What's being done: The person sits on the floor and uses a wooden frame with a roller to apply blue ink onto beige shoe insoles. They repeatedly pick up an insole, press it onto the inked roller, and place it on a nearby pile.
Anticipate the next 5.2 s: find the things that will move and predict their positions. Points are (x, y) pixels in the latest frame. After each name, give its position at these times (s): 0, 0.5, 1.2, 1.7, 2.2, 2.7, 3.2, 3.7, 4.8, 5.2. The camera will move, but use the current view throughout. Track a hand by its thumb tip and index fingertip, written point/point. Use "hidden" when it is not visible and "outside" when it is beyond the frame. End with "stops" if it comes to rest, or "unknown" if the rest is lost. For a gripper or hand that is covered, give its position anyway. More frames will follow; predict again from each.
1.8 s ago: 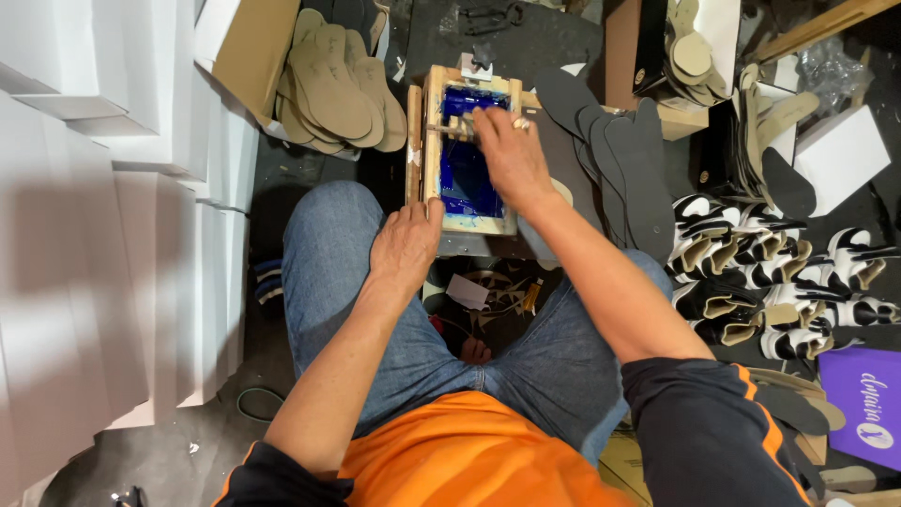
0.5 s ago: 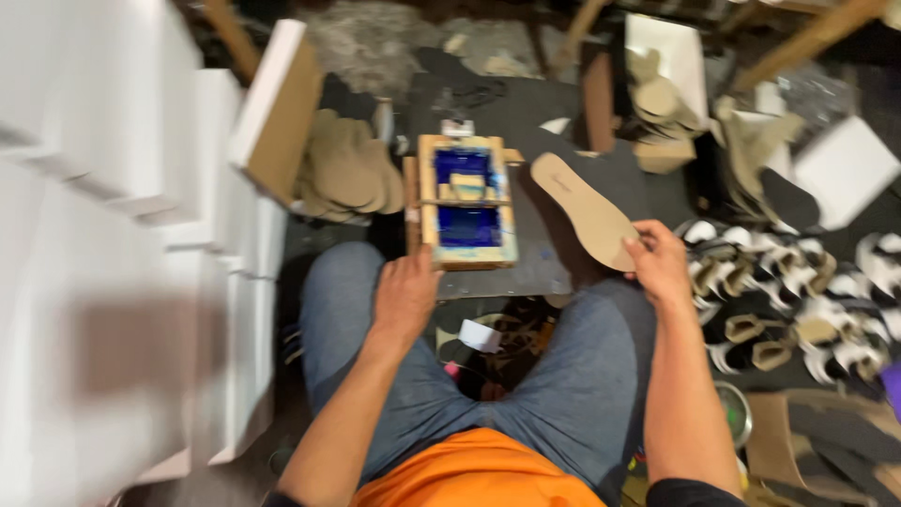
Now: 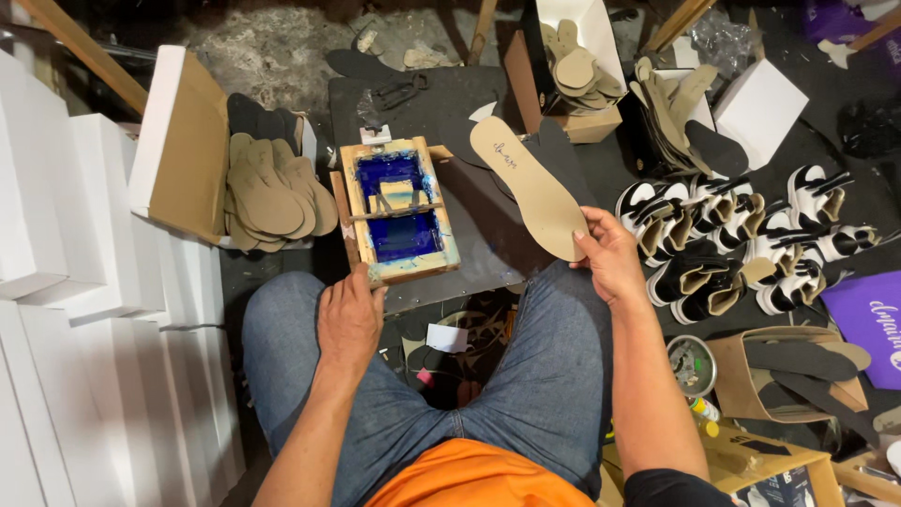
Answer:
small wooden squeegee: (397, 201) (397, 201) (397, 201) (397, 201) (397, 201) (397, 201) (397, 201) (397, 201) (386, 188) (403, 240)
beige insole with black underside: (534, 189) (645, 143) (689, 108) (689, 108) (689, 108) hidden hidden hidden hidden hidden
beige insole with black underside: (565, 186) (565, 186) (563, 183) (566, 179) (493, 243) (469, 228) (458, 225) (460, 223) (475, 214) (475, 214)
left hand: (385, 291)/(363, 267) (383, 291)/(362, 269) (382, 291)/(362, 271) (382, 291)/(362, 272) (381, 288)/(357, 269) (377, 268)/(358, 246) (375, 266)/(356, 245) (376, 270)/(357, 248) (371, 294)/(368, 292) (366, 292)/(367, 290)
right hand: (575, 231)/(579, 209) (651, 195)/(664, 181) (572, 216)/(582, 198) (569, 204)/(582, 181) (543, 247)/(533, 221) (506, 220)/(502, 197) (485, 217)/(479, 195) (494, 216)/(496, 191) (403, 196)/(395, 184) (411, 226)/(401, 232)

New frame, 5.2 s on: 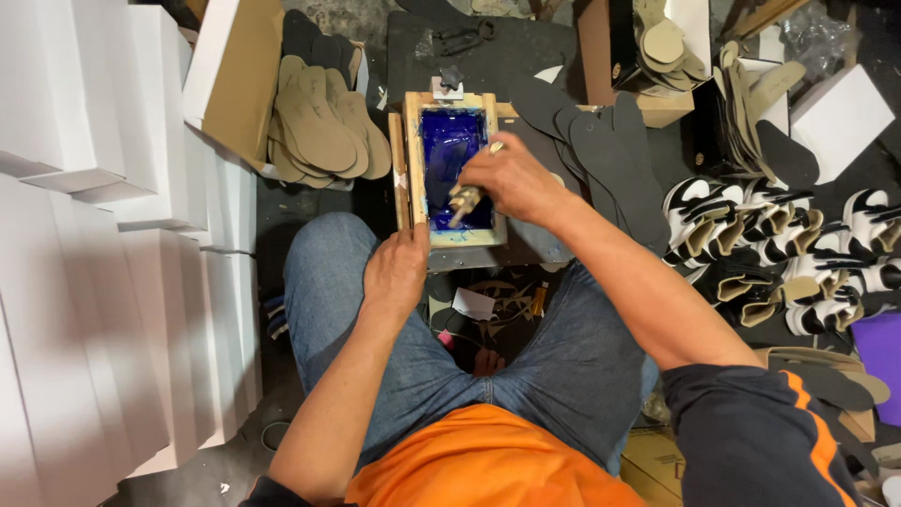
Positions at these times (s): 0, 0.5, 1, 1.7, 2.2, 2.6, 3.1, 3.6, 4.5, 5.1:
wooden screen printing frame: (455, 169) (451, 170) (451, 167) (458, 169) (466, 164) (464, 165) (464, 166) (464, 167) (469, 165) (474, 161)
small wooden squeegee: (469, 197) (468, 188) (454, 197) (471, 150) stops
beige insole with black underside: (555, 182) (555, 182) (555, 182) (537, 192) (527, 197) (586, 190) (615, 169) (817, 108) stops
beige insole with black underside: hidden hidden hidden hidden hidden hidden hidden (612, 180) (633, 131) (585, 190)
left hand: (416, 245)/(417, 242) (414, 243)/(418, 245) (413, 243)/(417, 242) (419, 244)/(420, 228) (433, 246)/(424, 221) (431, 249)/(422, 225) (429, 250)/(420, 226) (429, 252)/(420, 228) (432, 246)/(426, 225) (436, 242)/(420, 219)
right hand: (476, 183)/(465, 188) (474, 184)/(471, 199) (441, 193)/(446, 195) (482, 173)/(484, 139) (561, 205)/(564, 184) (635, 213)/(631, 200) (659, 216)/(659, 202) (805, 162)/(813, 172) (652, 157)/(655, 163) (587, 204)/(600, 201)

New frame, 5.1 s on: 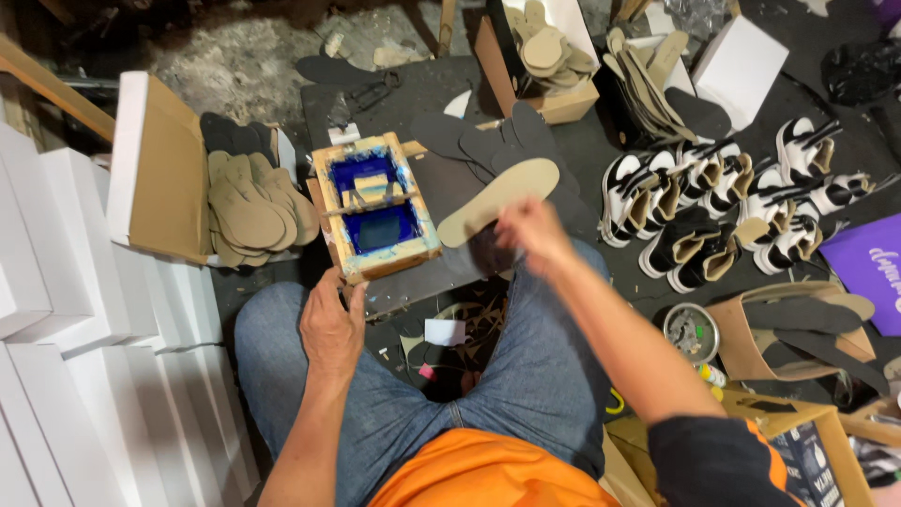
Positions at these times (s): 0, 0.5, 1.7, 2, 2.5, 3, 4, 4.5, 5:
small wooden squeegee: (372, 193) (372, 193) (372, 193) (372, 193) (360, 205) (353, 192) (367, 236) (356, 221) (353, 209)
beige insole with black underside: (498, 200) (475, 201) (446, 223) (447, 226) (410, 234) stops
left hand: (362, 288)/(339, 272) (352, 283)/(334, 263) (345, 276)/(319, 257) (345, 277)/(318, 257) (358, 294)/(348, 280) (351, 293)/(351, 283) (352, 292)/(354, 286) (350, 293)/(350, 283) (361, 295)/(345, 273)
right hand: (499, 212)/(511, 207) (527, 187)/(536, 172) (476, 214)/(480, 202) (480, 218)/(487, 205) (389, 226)/(372, 199) (389, 202)/(378, 189) (371, 220)/(384, 228) (369, 212)/(370, 205) (373, 221)/(366, 201)

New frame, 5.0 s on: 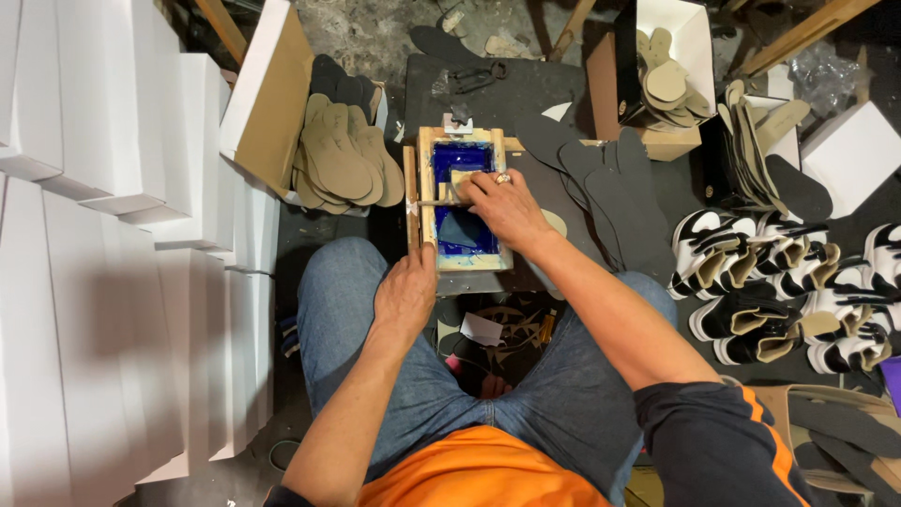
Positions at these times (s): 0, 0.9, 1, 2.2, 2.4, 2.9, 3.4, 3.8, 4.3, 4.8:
wooden screen printing frame: (465, 199) (474, 194) (473, 195) (472, 195) (473, 196) (475, 193) stops
small wooden squeegee: (463, 190) (486, 180) stops
beige insole with black underside: (552, 223) (583, 215) (596, 209) (797, 139) (797, 139) (797, 139) hidden hidden hidden hidden
beige insole with black underside: hidden hidden hidden (651, 190) (643, 197) (605, 211) (543, 241) (539, 239) (530, 225) (530, 227)
left hand: (432, 273)/(425, 247) (441, 275)/(431, 244) (441, 275)/(432, 244) (441, 270)/(432, 245) (442, 271)/(432, 250) (439, 266)/(425, 248) (442, 263)/(416, 243) (437, 255)/(424, 242) stops
right hand: (466, 206)/(466, 185) (617, 236)/(617, 230) (630, 237)/(631, 230) (626, 246)/(647, 222) (624, 253)/(642, 225) (608, 224)/(605, 222) (573, 266)/(582, 227) (560, 221)/(557, 214) (537, 205)/(531, 199) (533, 207)/(528, 202)

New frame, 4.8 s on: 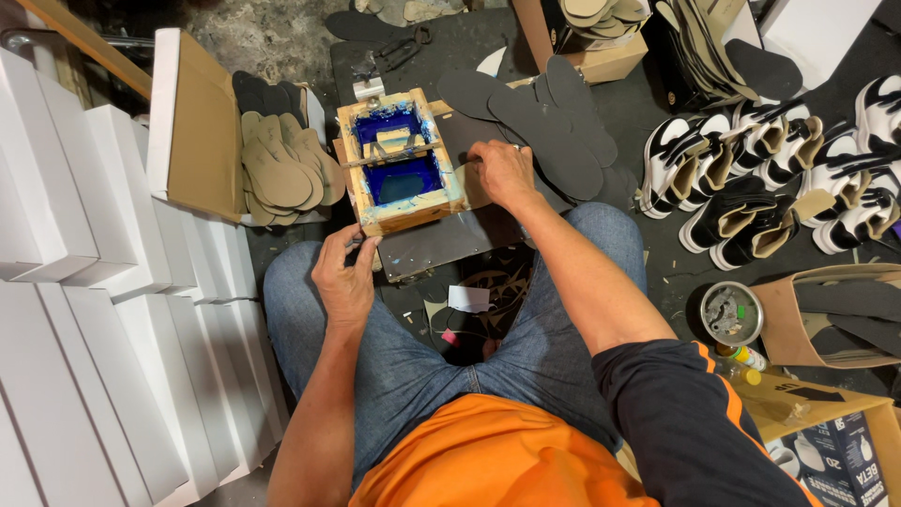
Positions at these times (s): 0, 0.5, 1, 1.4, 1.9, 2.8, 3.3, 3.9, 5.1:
wooden screen printing frame: (400, 161) (398, 164) (398, 162) (397, 166) (399, 177) (391, 174) (387, 174) (391, 174) (400, 170)
small wooden squeegee: (394, 144) (394, 144) (394, 144) (394, 144) (375, 147) (384, 183) (360, 195) (366, 169) (396, 161)
beige insole with black underside: (472, 184) (474, 185) (474, 186) (477, 174) (477, 174) (477, 174) (477, 174) (477, 174) (534, 154)
left hand: (374, 236)/(359, 225) (378, 241)/(358, 227) (381, 242)/(360, 226) (384, 251)/(371, 226) (383, 257)/(381, 248) (373, 253)/(378, 251) (371, 254)/(375, 251) (376, 255)/(371, 231) (392, 257)/(371, 229)
right hand: (478, 163)/(471, 160) (484, 164)/(481, 148) (479, 208)/(473, 173) (483, 183)/(473, 157) (407, 161)/(402, 147) (408, 183)/(411, 191) (380, 196)/(383, 197) (397, 174)/(387, 154) (593, 174)/(590, 165)

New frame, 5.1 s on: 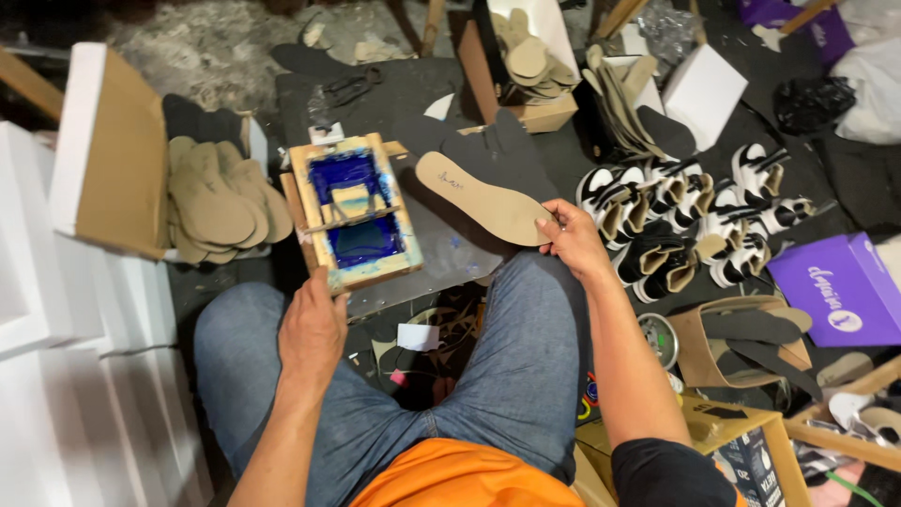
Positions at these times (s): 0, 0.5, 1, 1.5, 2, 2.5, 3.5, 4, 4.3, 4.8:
beige insole with black underside: (487, 201) (510, 177) (653, 100) (640, 94) (640, 94) (640, 94) hidden hidden hidden hidden
beige insole with black underside: hidden hidden (501, 186) (498, 180) (493, 178) (498, 183) (427, 220) stops
left hand: (343, 299)/(323, 271) (342, 299)/(324, 272) (342, 299)/(323, 272) (344, 302)/(325, 272) (342, 300)/(323, 275) (344, 296)/(322, 272) (328, 278)/(308, 261) stops
right hand: (539, 221)/(536, 213) (558, 217)/(557, 206) (653, 163)/(650, 156) (510, 225)/(521, 202) (505, 236)/(512, 199) (551, 195)/(543, 185) (459, 205)/(448, 191) (454, 203)/(444, 190) stops

